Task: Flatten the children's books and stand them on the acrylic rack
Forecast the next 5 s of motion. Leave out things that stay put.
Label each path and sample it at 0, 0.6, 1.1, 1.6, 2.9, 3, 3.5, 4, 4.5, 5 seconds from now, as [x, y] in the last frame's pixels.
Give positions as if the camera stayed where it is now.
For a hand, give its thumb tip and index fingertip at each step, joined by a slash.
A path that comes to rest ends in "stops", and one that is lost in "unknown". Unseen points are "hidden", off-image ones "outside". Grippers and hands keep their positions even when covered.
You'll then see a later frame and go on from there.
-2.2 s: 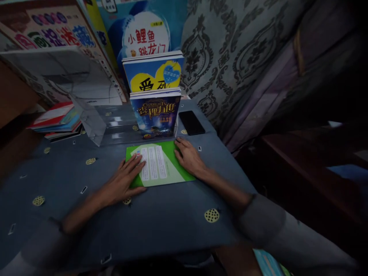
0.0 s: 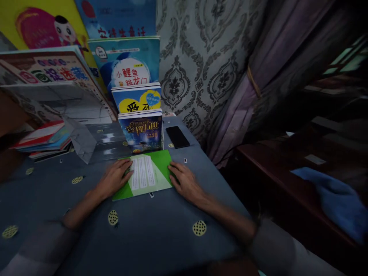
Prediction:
left hand: [133, 170]/[135, 162] [165, 157]/[170, 153] [169, 173]/[175, 169] [174, 187]/[172, 183] [168, 183]/[169, 181] [158, 177]/[161, 174] [153, 201]/[159, 188] [141, 210]/[146, 196] [117, 204]/[125, 192] [128, 217]/[132, 203]
right hand: [171, 175]/[166, 168] [172, 174]/[166, 169] [180, 162]/[174, 154] [179, 162]/[171, 159] [174, 172]/[170, 172] [174, 173]/[170, 173] [166, 191]/[160, 188] [167, 201]/[157, 190] [168, 199]/[161, 191] [171, 196]/[165, 191]

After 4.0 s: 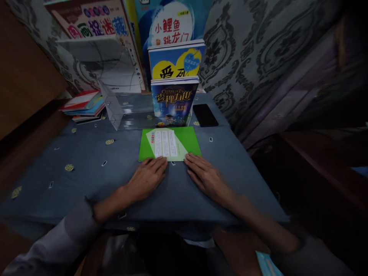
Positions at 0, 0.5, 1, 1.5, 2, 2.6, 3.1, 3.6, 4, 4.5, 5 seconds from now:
green children's picture book: [170, 144] [170, 144] [176, 148] [176, 148] [177, 149] [177, 169] [179, 187] [180, 147] [163, 161] [158, 166] [157, 168]
left hand: [164, 173]/[168, 164] [144, 165]/[150, 158] [153, 176]/[156, 166] [148, 172]/[155, 170] [152, 143]/[154, 139] [155, 168]/[155, 161] [147, 178]/[159, 174] [150, 143]/[160, 144] [146, 145]/[146, 145] [140, 154]/[139, 152] [145, 147]/[147, 142]
right hand: [188, 171]/[179, 161] [190, 169]/[183, 162] [193, 167]/[187, 163] [164, 175]/[161, 169] [158, 181]/[153, 172] [171, 230]/[164, 192] [185, 223]/[170, 215] [228, 130]/[207, 128] [182, 129]/[180, 134] [174, 141]/[176, 136] [180, 143]/[177, 140]

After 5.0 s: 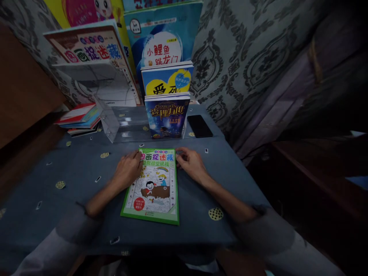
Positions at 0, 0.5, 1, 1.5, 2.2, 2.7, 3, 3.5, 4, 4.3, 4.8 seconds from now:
green children's picture book: [154, 182] [144, 182] [147, 181] [146, 182] [146, 183] [149, 172] [151, 167] stops
left hand: [141, 160]/[142, 155] [142, 155]/[144, 153] [164, 163]/[169, 156] [165, 164]/[173, 157] [145, 212]/[158, 178] [148, 209]/[158, 176] [153, 202]/[161, 170] [141, 152]/[143, 145] [158, 149]/[166, 144] [158, 150]/[169, 142] [159, 149]/[170, 143]
right hand: [176, 156]/[172, 152] [173, 158]/[169, 157] [178, 153]/[172, 150] [175, 156]/[170, 155] [173, 160]/[168, 161] [167, 157]/[163, 152] [164, 154]/[161, 148] [164, 155]/[161, 147] [164, 155]/[160, 147] [164, 155]/[161, 148] [166, 160]/[161, 154]

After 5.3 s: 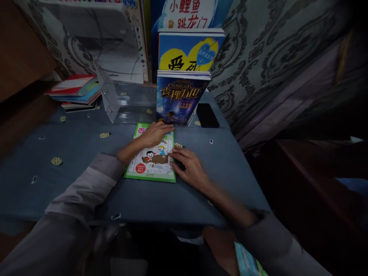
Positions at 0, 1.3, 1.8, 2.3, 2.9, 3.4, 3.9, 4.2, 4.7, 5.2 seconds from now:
left hand: [163, 133]/[174, 130] [166, 138]/[175, 133] [167, 158]/[177, 156] [163, 183]/[176, 184] [163, 184]/[172, 176] [155, 189]/[163, 178] [135, 193]/[142, 181] [125, 188]/[134, 179] [138, 149]/[140, 142] unknown
right hand: [170, 162]/[166, 155] [166, 182]/[165, 160] [166, 182]/[175, 148] [167, 181]/[168, 155] [168, 181]/[167, 160] [165, 183]/[162, 164] [160, 197]/[150, 176] [158, 198]/[151, 176] [159, 151]/[157, 139] [165, 145]/[165, 134]

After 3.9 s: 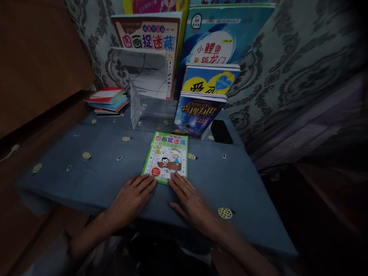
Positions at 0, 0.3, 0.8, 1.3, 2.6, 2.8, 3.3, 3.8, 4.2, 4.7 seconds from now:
green children's picture book: [167, 156] [167, 156] [167, 156] [169, 157] [171, 163] [172, 164] [169, 167] [167, 168] [167, 169] [170, 162]
left hand: [150, 193]/[157, 183] [143, 186]/[150, 180] [155, 154]/[157, 148] unknown
right hand: [171, 201]/[166, 179] [170, 201]/[166, 180] [173, 158]/[173, 147] [179, 154]/[180, 144] [187, 154]/[179, 152] [188, 158]/[179, 155] [187, 162]/[177, 156] [188, 163]/[178, 156] [190, 165]/[181, 157] [193, 157]/[183, 151]

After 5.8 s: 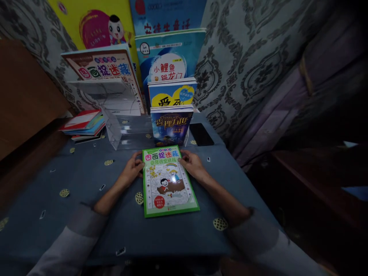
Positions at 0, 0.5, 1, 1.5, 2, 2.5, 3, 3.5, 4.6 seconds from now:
green children's picture book: [167, 179] [174, 181] [174, 185] stops
left hand: [148, 163]/[145, 153] [152, 167]/[151, 158] [150, 164]/[152, 161] [150, 164]/[153, 158] [150, 164]/[153, 159] [150, 165]/[153, 159] [170, 163]/[177, 157] [188, 181]/[190, 167] [181, 207]/[185, 182]
right hand: [178, 159]/[177, 152] [184, 161]/[182, 156] [184, 160]/[182, 155] [154, 167]/[148, 160] [164, 168]/[160, 157] [182, 153]/[176, 149] [185, 146]/[178, 146] [184, 150]/[177, 147] [191, 153]/[183, 151]

